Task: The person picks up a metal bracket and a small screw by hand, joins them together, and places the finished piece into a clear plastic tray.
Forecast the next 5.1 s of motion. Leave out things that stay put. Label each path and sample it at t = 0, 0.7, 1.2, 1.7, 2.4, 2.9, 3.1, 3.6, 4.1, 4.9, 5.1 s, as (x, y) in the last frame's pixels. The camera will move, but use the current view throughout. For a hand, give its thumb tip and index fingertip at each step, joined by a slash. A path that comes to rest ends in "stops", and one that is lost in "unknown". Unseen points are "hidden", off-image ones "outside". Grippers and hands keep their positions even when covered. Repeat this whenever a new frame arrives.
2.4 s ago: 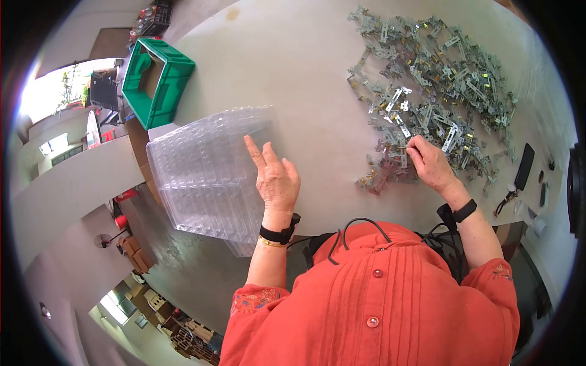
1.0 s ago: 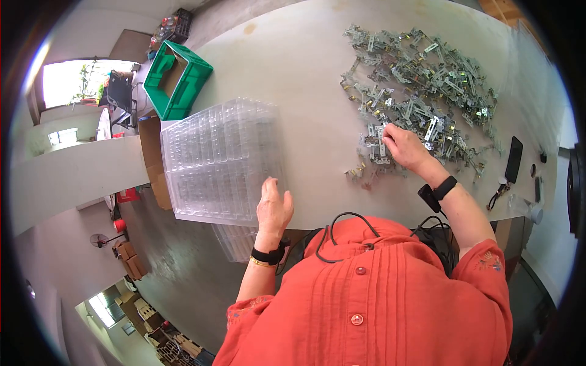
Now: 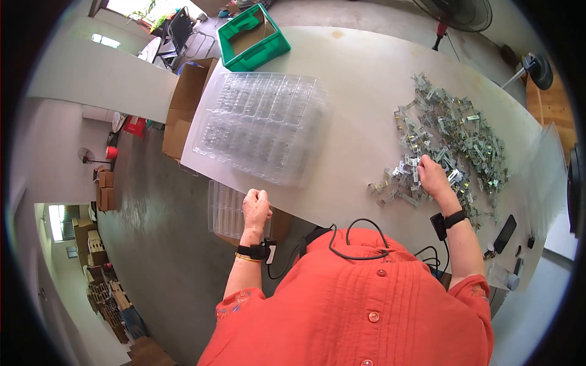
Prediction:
silver metal bracket: hidden hidden hidden hidden hidden hidden hidden (410, 181) (408, 179) (422, 177) (409, 171)
left hand: (265, 192)/(267, 198) (305, 181)/(300, 185) (316, 181)/(309, 183) (315, 187)/(310, 189) (377, 177)/(371, 167) (411, 192)/(403, 182) (411, 189)/(403, 179) (405, 180)/(404, 184) (405, 169)/(404, 171) (405, 164)/(407, 159) (404, 159)/(406, 156)
right hand: (419, 166)/(422, 164) (431, 168)/(432, 162) (432, 174)/(435, 174) (427, 179)/(429, 185) (428, 177)/(430, 179) (433, 181)/(434, 182) (430, 179)/(431, 181) (429, 179)/(428, 181) (429, 187)/(431, 184) (442, 184)/(444, 183) (437, 186)/(440, 183)

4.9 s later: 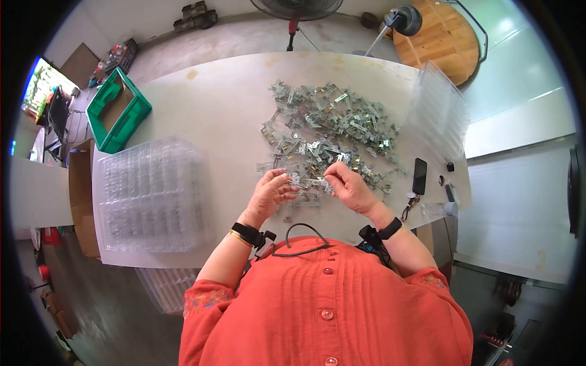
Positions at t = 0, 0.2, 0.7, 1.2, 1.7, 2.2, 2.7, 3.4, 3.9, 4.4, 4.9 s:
silver metal bracket: (307, 182) (292, 183) (289, 192) (289, 192) (284, 192) (278, 206) (254, 199) (236, 209) (252, 205) (262, 208) (231, 211)
small metal screw: (312, 183) (312, 182) (324, 181) (326, 180) (302, 185) (269, 192) (260, 186) (246, 203) (257, 205) (255, 203) (253, 202)
left hand: (286, 178)/(287, 171) (282, 175)/(284, 171) (276, 183)/(277, 177) (276, 181)/(278, 174) (276, 192)/(275, 174) (275, 203)/(276, 186) (256, 202)/(261, 198) (228, 199)/(244, 208) (248, 206)/(257, 212) (265, 212)/(260, 216) (222, 201)/(240, 211)
right hand: (327, 179)/(329, 177) (322, 186)/(324, 181) (327, 171)/(326, 173) (328, 172)/(328, 174) (311, 174)/(313, 173) (280, 192)/(280, 190) (266, 183)/(268, 182) (254, 206)/(257, 206) (264, 209)/(262, 199) (267, 209)/(269, 206) (262, 204)/(262, 202)

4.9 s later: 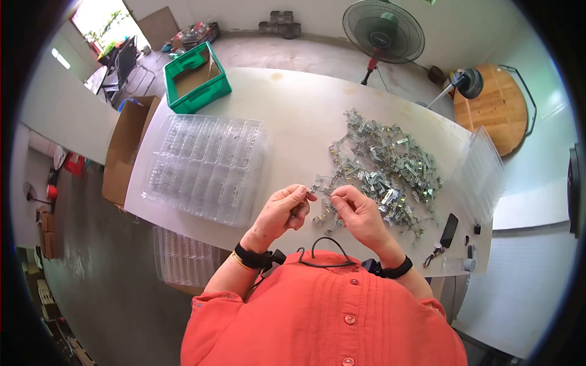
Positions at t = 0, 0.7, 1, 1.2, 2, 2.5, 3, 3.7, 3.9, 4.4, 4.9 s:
silver metal bracket: (305, 198) (291, 201) (287, 205) (287, 210) (311, 213) (326, 214) (329, 200) (321, 193) (319, 192) (325, 193) (330, 200)
small metal screw: (327, 196) (300, 198) (292, 202) (293, 209) (324, 206) (345, 204) (347, 196) (331, 195) (331, 196) (339, 196) (336, 198)
left hand: (301, 186)/(312, 200) (284, 195)/(292, 209) (282, 204)/(286, 216) (283, 210)/(285, 222) (312, 210)/(312, 224) (320, 195)/(332, 204) (327, 201)/(341, 192) (318, 193)/(327, 199) (318, 193)/(327, 199) (322, 196)/(327, 199) (329, 203)/(326, 201)
right hand: (335, 199)/(334, 199) (309, 204)/(310, 202) (301, 208)/(295, 205) (301, 209)/(293, 209) (319, 224)/(320, 220) (351, 208)/(350, 206) (352, 197)/(345, 201) (338, 200)/(334, 198) (340, 201)/(336, 200) (345, 202)/(343, 197) (343, 203)/(340, 202)

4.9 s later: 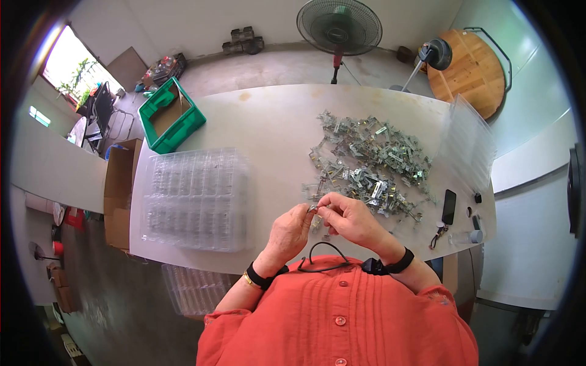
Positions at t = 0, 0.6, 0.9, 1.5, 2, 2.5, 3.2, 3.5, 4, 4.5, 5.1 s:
silver metal bracket: (311, 210) (298, 202) (301, 204) (317, 218) (326, 218) (326, 211) (321, 209) (306, 196) (301, 213) (308, 208) (290, 213)
small metal screw: (316, 208) (311, 199) (311, 201) (319, 202) (325, 203) hidden hidden hidden hidden (319, 196) (296, 202)
left hand: (311, 213)/(309, 211) (293, 202)/(305, 209) (294, 205)/(306, 213) (310, 222)/(308, 223) (322, 224)/(315, 224) (323, 215)/(320, 211) (308, 216)/(316, 221) (300, 210)/(300, 207) (304, 216)/(298, 207) (296, 216)/(303, 217) (289, 229)/(284, 218)
right hand: (323, 211)/(321, 210) (321, 203)/(317, 202) (321, 205)/(315, 205) (326, 213)/(317, 212) (328, 207)/(326, 207) (332, 205)/(331, 208) (337, 200)/(333, 199) (331, 203)/(328, 197) (316, 213)/(318, 211) (326, 201)/(323, 201) (302, 203)/(298, 203)

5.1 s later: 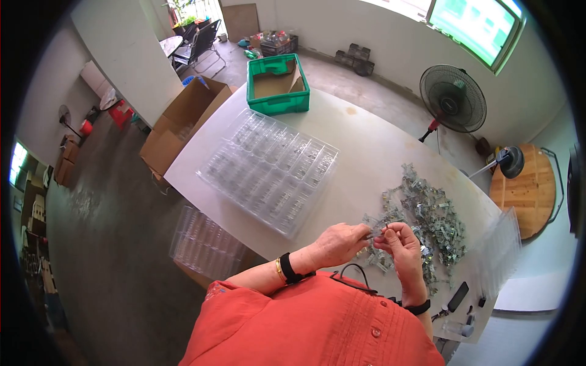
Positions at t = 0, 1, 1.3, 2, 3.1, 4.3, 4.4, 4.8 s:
silver metal bracket: (375, 232) (212, 149) (214, 154) (215, 160) hidden hidden hidden hidden
small metal screw: (385, 227) (357, 231) (352, 230) hidden (408, 253) hidden hidden hidden
left hand: (366, 245)/(367, 234) (208, 157)/(205, 157) (212, 159)/(209, 159) (210, 157)/(207, 157) (386, 240)/(382, 236) (386, 237)/(384, 235) (386, 238)/(383, 236) (382, 240)/(378, 237)
right hand: (390, 230)/(386, 228) (363, 233)/(359, 231) (357, 232)/(354, 229) (376, 233)/(372, 233) (410, 253)/(407, 256) (391, 249)/(389, 250) (391, 249)/(389, 249) (397, 249)/(395, 250)

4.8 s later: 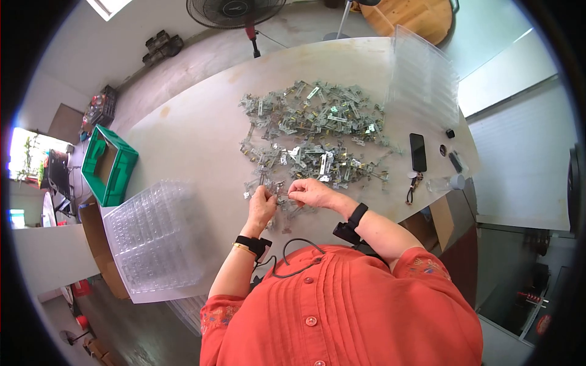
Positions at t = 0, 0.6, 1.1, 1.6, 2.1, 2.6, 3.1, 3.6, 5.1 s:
small metal screw: hidden (303, 177) (288, 185) (264, 202) (250, 217) (259, 211) (267, 204) (270, 203) (256, 229)
silver metal bracket: (276, 192) (277, 200) (269, 195) (254, 203) (247, 212) (253, 219) (248, 211) (256, 206) (252, 239)
left hand: (274, 195)/(268, 197) (280, 197)/(277, 196) (270, 194)/(276, 191) (255, 206)/(260, 203) (244, 217)/(246, 209) (254, 225)/(255, 217) (248, 212)/(255, 216) (256, 209)/(260, 204) (247, 226)/(256, 231)
right hand: (290, 195)/(290, 197) (303, 175)/(303, 177) (293, 182)/(293, 185) (271, 205)/(273, 204) (256, 216)/(258, 212) (257, 220)/(261, 218) (272, 205)/(274, 207) (276, 205)/(279, 205) (262, 232)/(262, 229)

